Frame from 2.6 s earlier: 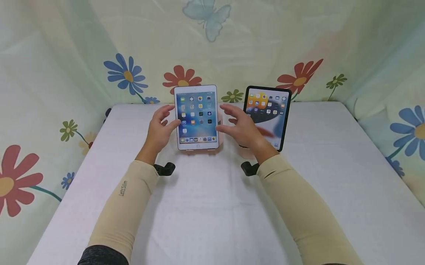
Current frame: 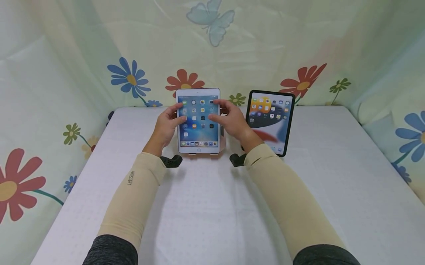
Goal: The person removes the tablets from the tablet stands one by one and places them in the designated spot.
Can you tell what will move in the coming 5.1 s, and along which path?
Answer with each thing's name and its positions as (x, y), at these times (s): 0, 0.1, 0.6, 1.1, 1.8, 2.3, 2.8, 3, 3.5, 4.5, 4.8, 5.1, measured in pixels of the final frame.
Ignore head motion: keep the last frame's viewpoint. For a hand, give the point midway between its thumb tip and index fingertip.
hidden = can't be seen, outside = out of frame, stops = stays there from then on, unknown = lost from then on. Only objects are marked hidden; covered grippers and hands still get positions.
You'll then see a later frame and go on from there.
white tablet: (199, 121) (198, 121) (196, 120) (193, 125) (187, 132) (181, 136) (174, 141) (171, 144) (165, 150) (155, 161) stops
left hand: (193, 110) (193, 110) (190, 110) (185, 114) (180, 120) (173, 122) (167, 129) (164, 131) (158, 138) (150, 146) stops
right hand: (221, 108) (221, 108) (220, 107) (220, 110) (214, 116) (208, 120) (202, 125) (198, 128) (191, 135) (182, 147) (182, 149) (182, 151)

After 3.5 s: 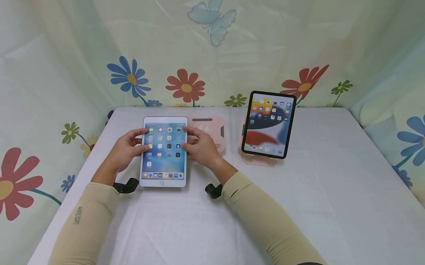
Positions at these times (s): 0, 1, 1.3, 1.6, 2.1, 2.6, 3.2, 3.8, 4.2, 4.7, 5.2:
white tablet: (164, 151) (154, 161) (153, 163) (152, 163) (154, 164) (153, 166) (153, 168) (150, 172) stops
left hand: (158, 138) (149, 146) (149, 148) (148, 149) (150, 149) (150, 151) (150, 153) (148, 156) stops
right hand: (191, 136) (182, 148) (181, 150) (181, 152) (182, 152) (182, 154) (181, 156) (179, 159) stops

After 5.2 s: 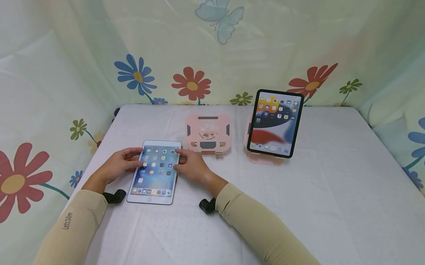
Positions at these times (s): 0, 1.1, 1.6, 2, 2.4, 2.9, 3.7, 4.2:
left hand: (152, 156) (152, 158) (152, 158) (151, 159) (151, 158) (158, 149) (212, 135) (245, 125)
right hand: (183, 158) (185, 157) (185, 158) (185, 160) (184, 161) (209, 153) (288, 135) (311, 125)

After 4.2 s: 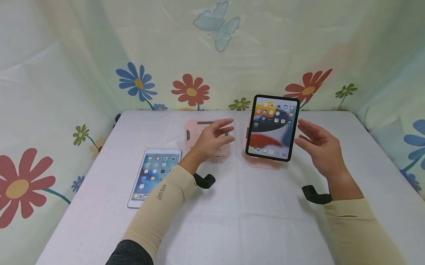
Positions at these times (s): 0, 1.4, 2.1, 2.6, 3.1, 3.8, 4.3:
left hand: (242, 129) (267, 117) (268, 116) (267, 116) (267, 115) (270, 111) (268, 111)
right hand: (307, 128) (302, 118) (302, 114) (303, 114) (301, 114) (307, 110) (307, 111)

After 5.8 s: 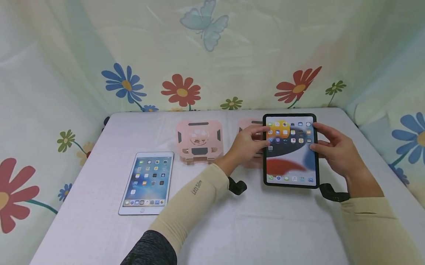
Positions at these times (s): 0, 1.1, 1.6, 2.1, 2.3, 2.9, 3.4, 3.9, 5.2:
black tablet: (290, 150) (305, 167) (309, 173) (310, 176) (312, 178) (316, 182) stops
left hand: (280, 136) (294, 152) (297, 157) (299, 161) (300, 161) (304, 166) stops
right hand: (319, 132) (332, 150) (335, 156) (337, 160) (339, 161) (345, 166) (343, 166) (340, 165) (341, 163)

